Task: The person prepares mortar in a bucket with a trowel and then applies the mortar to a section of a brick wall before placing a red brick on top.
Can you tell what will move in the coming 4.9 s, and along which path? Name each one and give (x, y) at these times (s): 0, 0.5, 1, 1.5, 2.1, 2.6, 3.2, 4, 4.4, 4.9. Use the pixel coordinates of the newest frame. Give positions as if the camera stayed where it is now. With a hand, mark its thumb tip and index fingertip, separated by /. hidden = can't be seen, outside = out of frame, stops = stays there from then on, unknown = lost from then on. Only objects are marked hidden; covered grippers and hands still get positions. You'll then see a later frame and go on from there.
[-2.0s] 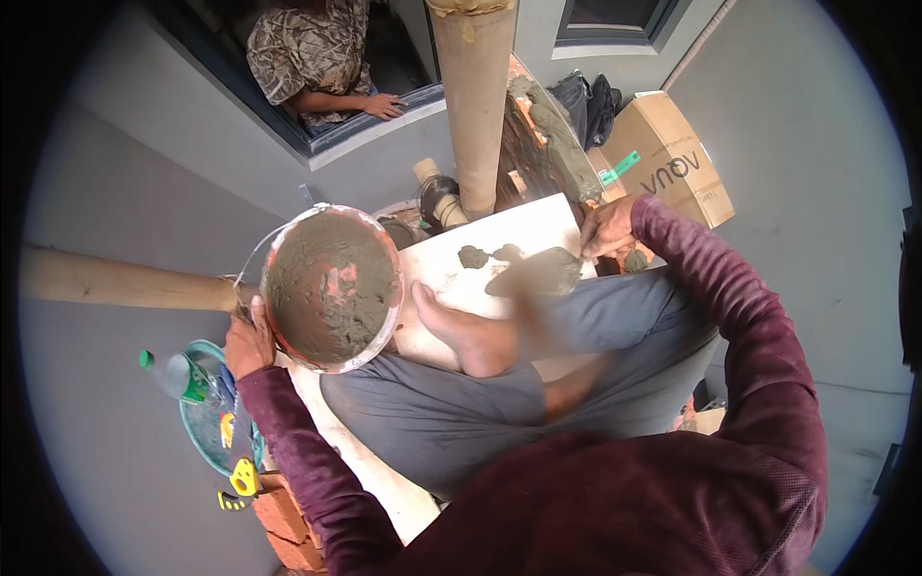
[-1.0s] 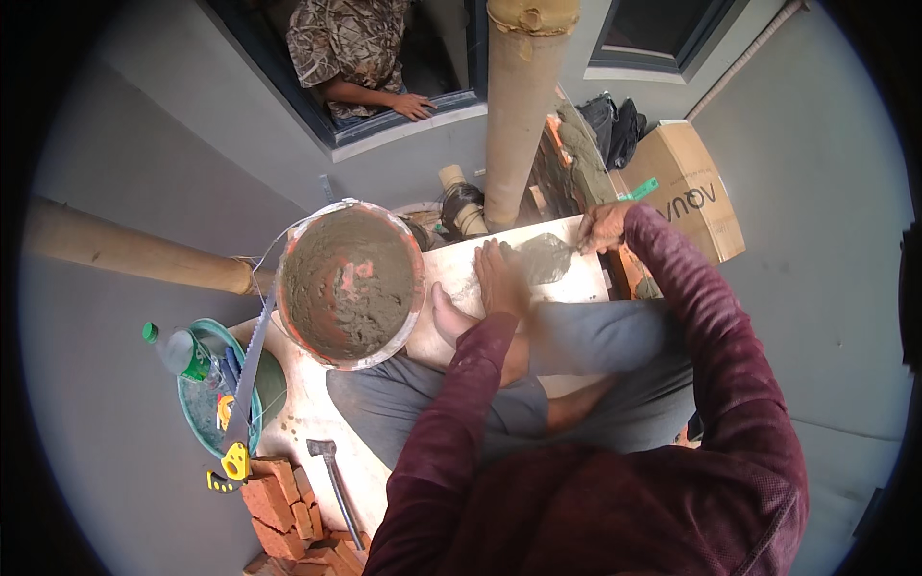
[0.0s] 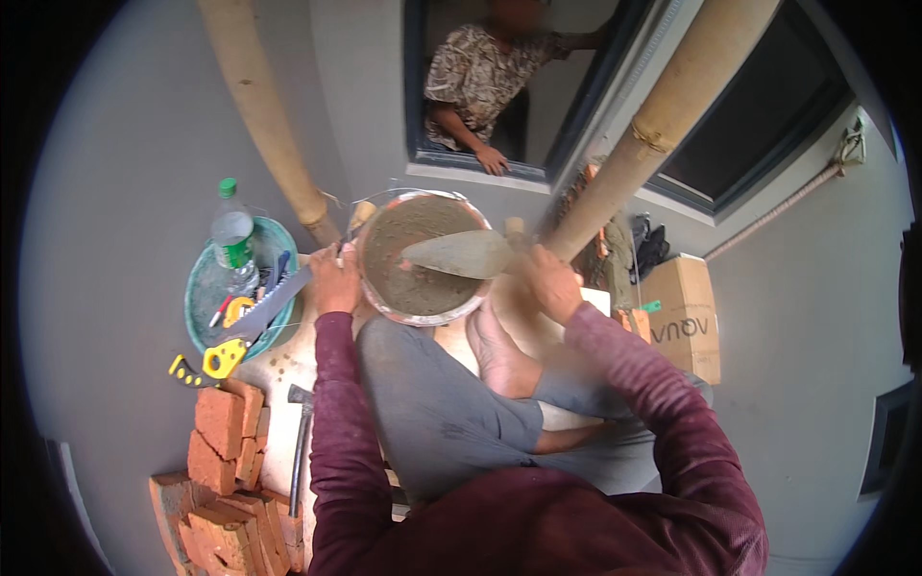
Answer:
metal trowel with wooden handle: (475, 255) (503, 272) (578, 255) (476, 229) (486, 304) (472, 323) (503, 274) (465, 330) (467, 319) (485, 291)
orange mortar bucket: (425, 258) (428, 261) (454, 261) (462, 276) (465, 284) (466, 281) (467, 282) (461, 279) (465, 278) (472, 278)
left hand: (349, 246)/(336, 244) (364, 257)/(356, 256) (394, 248)/(391, 243) (420, 277)/(420, 253) (421, 302)/(416, 275) (413, 299)/(406, 275) (432, 296)/(424, 267) (404, 300)/(397, 279) (412, 287)/(408, 265) (423, 279)/(417, 259)
right hand: (531, 278)/(526, 264) (558, 302)/(549, 288) (642, 280)/(627, 255) (545, 265)/(542, 251) (533, 343)/(536, 337) (518, 363)/(515, 358) (572, 300)/(560, 300) (493, 356)/(485, 355) (543, 334)/(519, 353) (553, 321)/(538, 305)

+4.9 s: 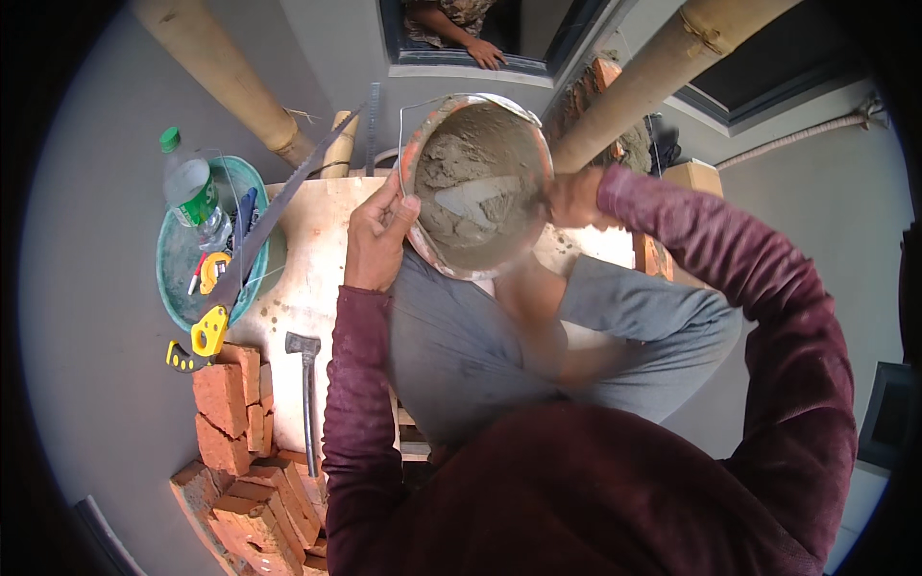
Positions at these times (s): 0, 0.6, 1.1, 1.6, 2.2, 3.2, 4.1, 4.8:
metal trowel with wooden handle: (487, 197) (512, 146) (489, 228) (479, 211) (603, 208) (645, 103) (678, 135) (453, 158)
orange mortar bucket: (474, 187) (467, 186) (472, 190) (464, 186) (385, 183) (435, 184) stops
left hand: (413, 195)/(403, 170) (407, 196)/(397, 170) (423, 208)/(404, 180) (413, 208)/(395, 178) (318, 217)/(321, 209) (708, 57)/outside (687, 65)/outside (343, 128)/(326, 138)
right hand: (569, 229)/(550, 210) (581, 174)/(578, 165) (540, 255)/(540, 248) (528, 256)/(545, 265) (650, 279)/(648, 288) (635, 125)/(635, 133) (690, 156)/(685, 160) (529, 186)/(518, 171)

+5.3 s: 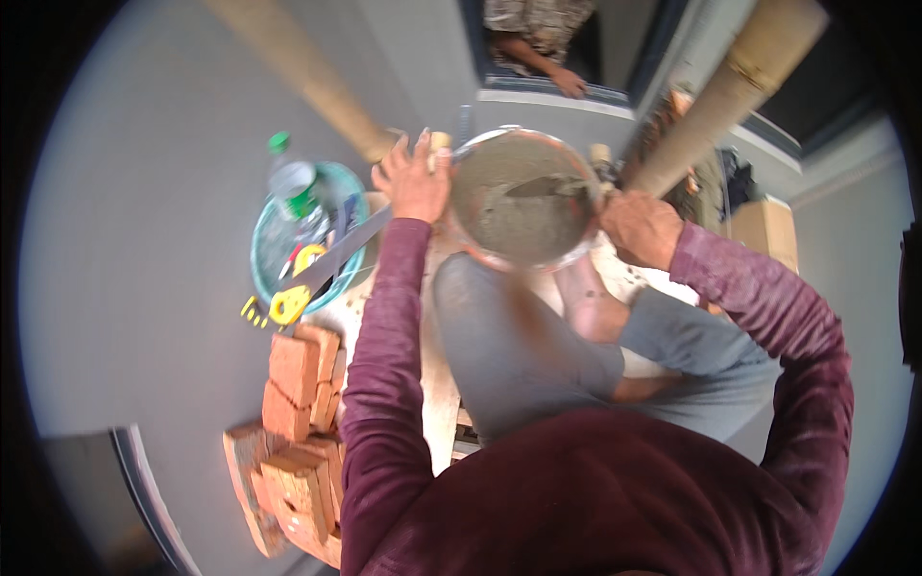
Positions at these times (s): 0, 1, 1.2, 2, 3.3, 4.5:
metal trowel with wooden handle: (552, 189) (553, 195) (550, 198) (583, 215) (566, 257) (752, 235)
orange mortar bucket: (523, 200) (523, 200) (523, 200) (552, 202) (561, 232) (527, 206)
hand saw with yellow handle: (339, 255) (293, 246) (322, 214) stops
left hand: (444, 160)/(427, 144) (330, 183)/(335, 174) (322, 162)/(329, 121) (465, 168)/(483, 173) (490, 227)/(492, 211) (658, 94)/(605, 27)
right hand: (615, 233)/(614, 223) (601, 240)/(604, 227) (597, 237)/(599, 227) (636, 224)/(633, 222) (633, 298)/(637, 293) (773, 312)/(766, 301)

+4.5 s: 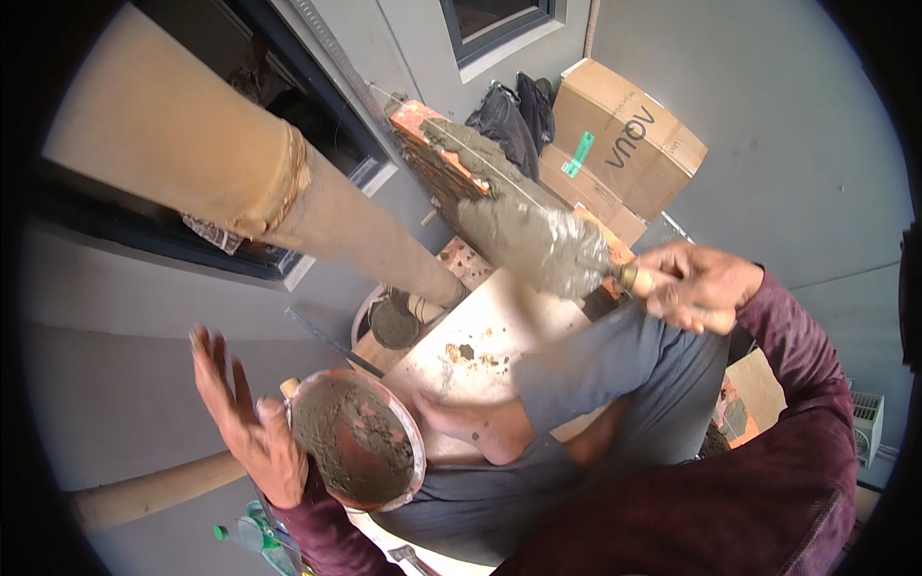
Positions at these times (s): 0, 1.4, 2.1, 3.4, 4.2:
metal trowel with wooden handle: (547, 248) (453, 127) (500, 119) (590, 166) (430, 404)
orange mortar bucket: (356, 439) (356, 439) (356, 439) (356, 439) (390, 413)
left hand: (262, 397)/(194, 343) (308, 191)/(199, 172) (300, 203)/(207, 195) (310, 490)/(300, 485) (314, 440)/(317, 428)
right hand: (650, 307)/(633, 294) (474, 132)/(474, 137) (521, 155)/(522, 152) (646, 191)/(644, 192) (480, 387)/(472, 370)

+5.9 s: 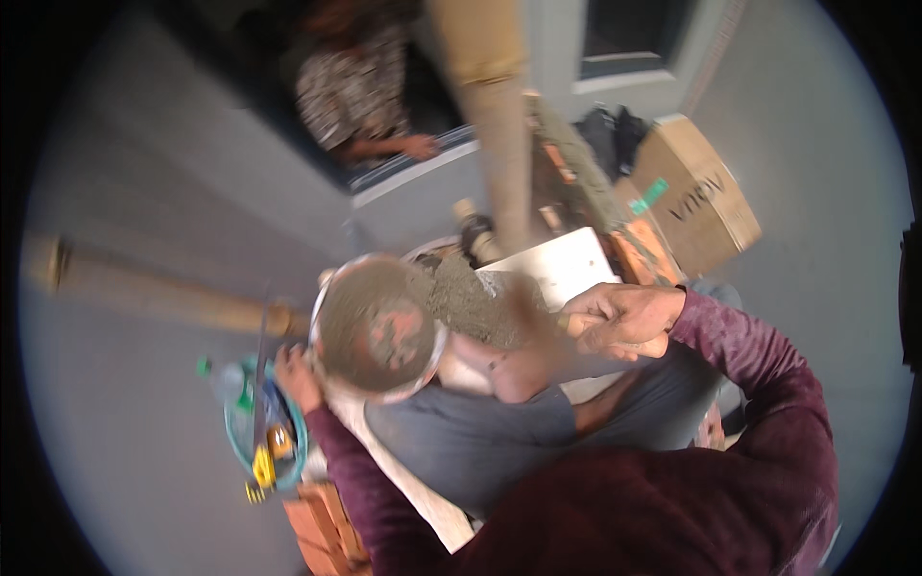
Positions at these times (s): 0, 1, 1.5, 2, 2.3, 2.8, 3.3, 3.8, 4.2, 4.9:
metal trowel with wooden handle: (483, 305) (541, 89) (545, 105) (569, 113) (661, 152) (371, 301) (402, 289) (422, 290) (451, 287) (430, 352)
orange mortar bucket: (379, 328) (379, 328) (379, 328) (379, 328) (379, 328) (377, 317) (407, 335) (417, 323) (423, 325) (422, 313)
left hand: (296, 349)/(287, 344) (495, 142)/(408, 110) (455, 156)/(364, 132) (494, 132)/(435, 106) (271, 247)/(257, 245) (311, 324)/(324, 327) (329, 312)/(345, 325) (332, 301)/(350, 315) (346, 311)/(358, 323) (338, 322)/(349, 320)
right hand: (585, 349)/(593, 344) (548, 106)/(552, 108) (553, 116)/(554, 122) (590, 126)/(597, 146) (728, 236)/(709, 195) (415, 289)/(395, 273) (487, 304)/(454, 278) (502, 316)/(472, 286) (486, 289)/(510, 295) (487, 368)/(480, 369)

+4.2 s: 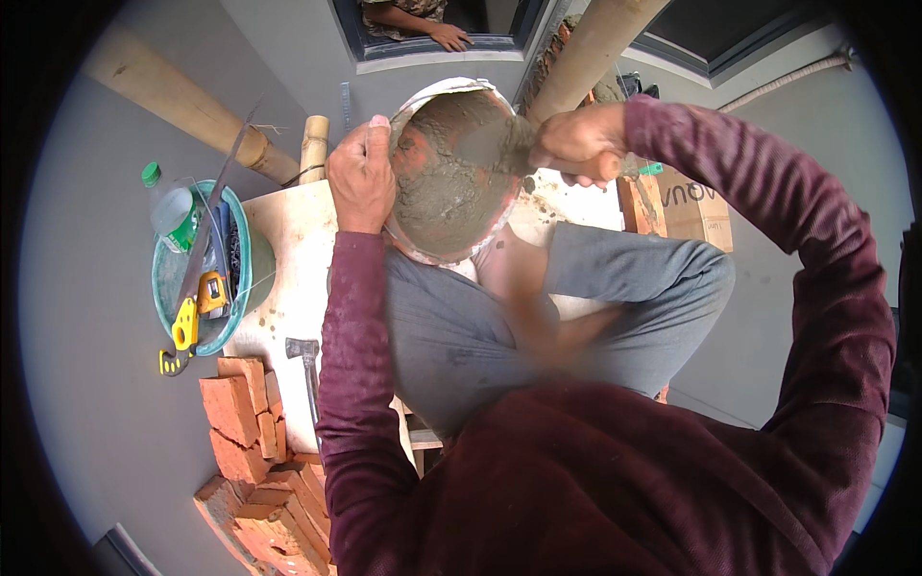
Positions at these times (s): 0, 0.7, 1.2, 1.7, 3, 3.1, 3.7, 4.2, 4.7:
metal trowel with wooden handle: (497, 145) (448, 206) (516, 173) (681, 113) (606, 44) (599, 43) (590, 32) (589, 27) (606, 74)
orange mortar bucket: (452, 173) (445, 166) (343, 176) (416, 169) stops
left hand: (383, 120)/(380, 145) (361, 134)/(366, 142) (262, 193)/(283, 187) (611, 3)/outside outside outside (522, 5)/outside (561, 7)/outside (585, 6)/outside
right hand: (536, 161)/(554, 177) (510, 242)/(498, 242) (598, 222)/(572, 226) (703, 156)/(697, 157) (618, 60)/(612, 63) (609, 54)/(601, 57) (592, 42)/(584, 46) (579, 50)/(576, 51) (611, 104)/(617, 101)

